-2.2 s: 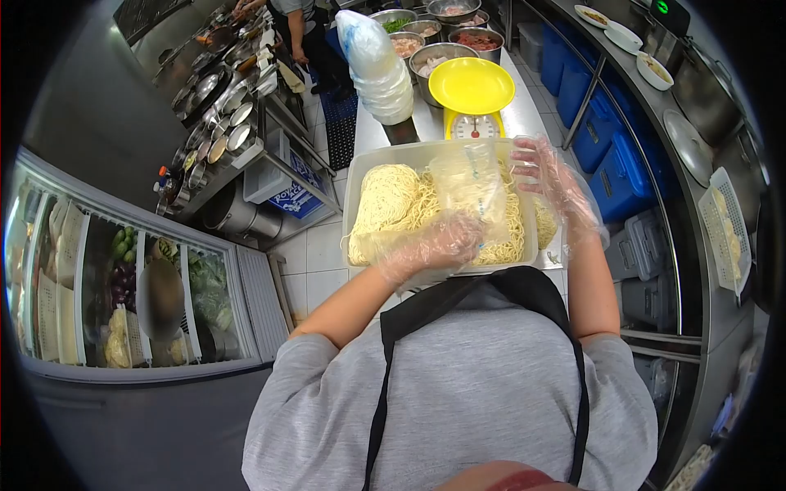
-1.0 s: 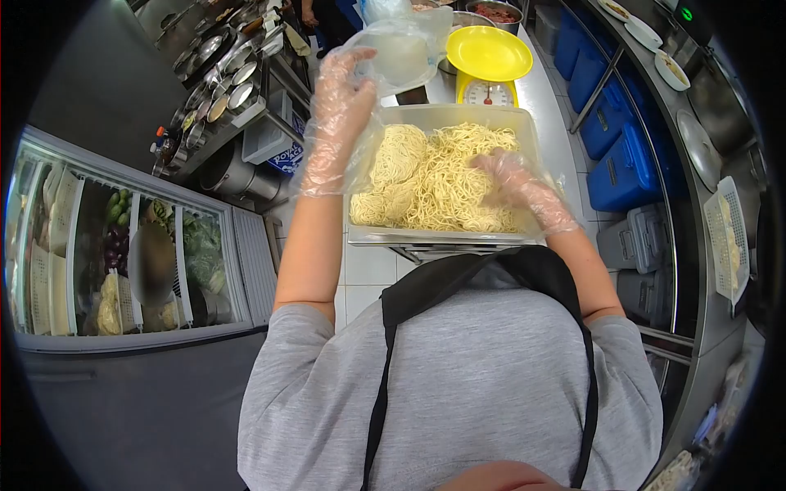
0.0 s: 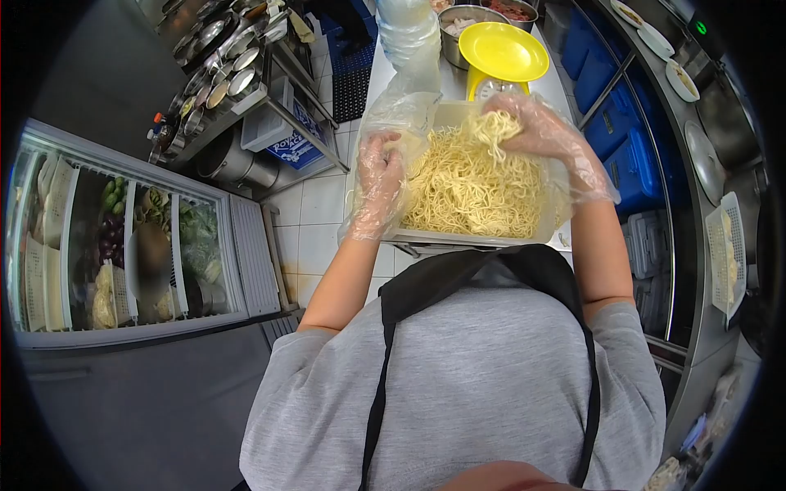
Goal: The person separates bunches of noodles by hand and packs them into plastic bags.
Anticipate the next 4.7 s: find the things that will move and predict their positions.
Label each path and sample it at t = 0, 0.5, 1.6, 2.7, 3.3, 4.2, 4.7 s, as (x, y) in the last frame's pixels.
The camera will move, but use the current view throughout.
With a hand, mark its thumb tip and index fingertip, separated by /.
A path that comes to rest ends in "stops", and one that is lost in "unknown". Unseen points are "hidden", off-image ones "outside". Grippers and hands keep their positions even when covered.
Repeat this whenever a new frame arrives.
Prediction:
clear plastic bag: (403, 123) (400, 123) (467, 105) (477, 114) (475, 129) (471, 173) (455, 169)
handful of yellow noodles: (496, 130) (492, 149) (497, 160) (479, 128) (472, 136) (472, 153) (454, 157)
left hand: (394, 156)/(398, 140) (390, 152)/(391, 135) (470, 167)/(490, 135) (481, 176)/(511, 141) (468, 171)/(480, 164) (459, 152)/(458, 122) (437, 148)/(432, 127)
right hand: (501, 152)/(481, 110) (499, 155)/(484, 124) (497, 155)/(488, 135) (497, 129)/(485, 124) (476, 171)/(473, 146) (454, 138)/(453, 86) (442, 76)/(393, 6)

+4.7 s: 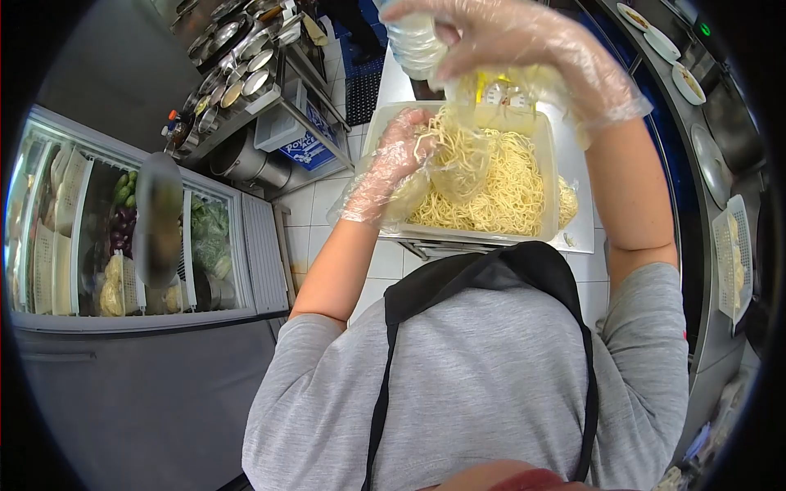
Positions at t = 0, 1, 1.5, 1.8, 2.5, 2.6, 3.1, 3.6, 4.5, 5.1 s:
clear plastic bag: (459, 166) (463, 162) (458, 165) (458, 165) (462, 155) (465, 159) (460, 162) (471, 124) (531, 44) (520, 42)
handful of yellow noodles: (458, 155) (466, 150) (461, 155) (458, 171) (461, 148) (464, 149) (462, 149) (472, 139) (530, 50) (519, 49)
left hand: (442, 145)/(437, 125) (472, 161)/(463, 138) (449, 161)/(452, 131) (435, 145)/(439, 110) (430, 144)/(424, 103) (429, 146)/(424, 106) (432, 160)/(437, 117) (463, 73)/(462, 50) (526, 1)/outside (511, 8)/outside
right hand: (438, 71)/(393, 9) (481, 138)/(453, 86) outside (454, 119)/(444, 99) (488, 132)/(476, 103) (501, 94)/(482, 76) outside (492, 200)/(490, 168) (490, 196)/(492, 165) (494, 151)/(496, 140)

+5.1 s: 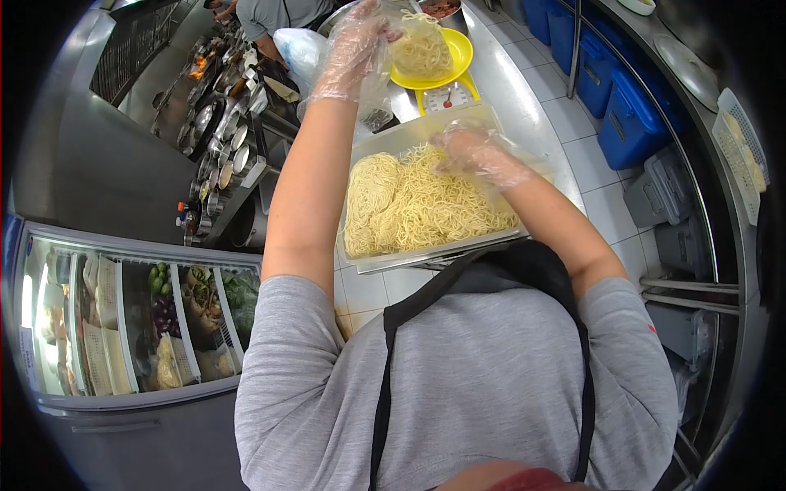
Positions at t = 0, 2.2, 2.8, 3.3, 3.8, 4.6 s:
clear plastic bag: (418, 47) hidden (377, 59) (402, 48) (418, 41) (411, 41)
handful of yellow noodles: (420, 54) hidden (381, 65) (405, 54) (423, 47) (416, 48)

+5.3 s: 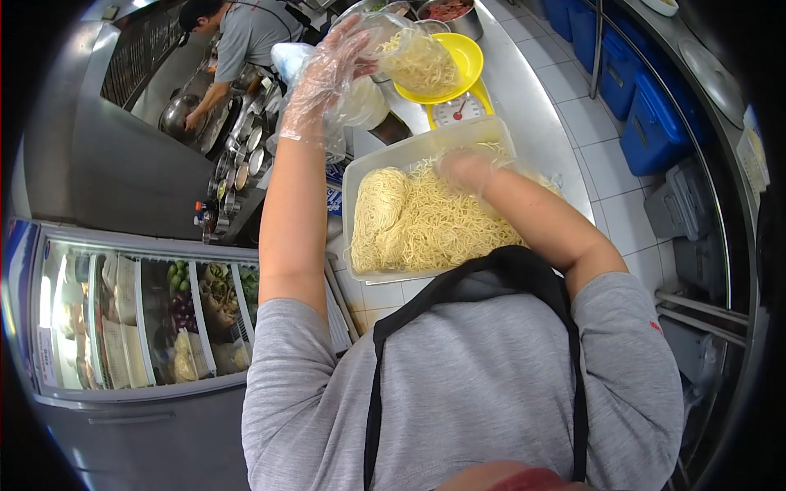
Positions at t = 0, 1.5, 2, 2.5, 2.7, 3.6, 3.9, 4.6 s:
clear plastic bag: (415, 58) hidden (412, 61) (413, 57) (417, 56) (411, 188) (393, 198) (385, 205)
handful of yellow noodles: (421, 65) hidden (417, 68) (420, 65) (424, 64) (414, 199) (399, 207) (390, 215)

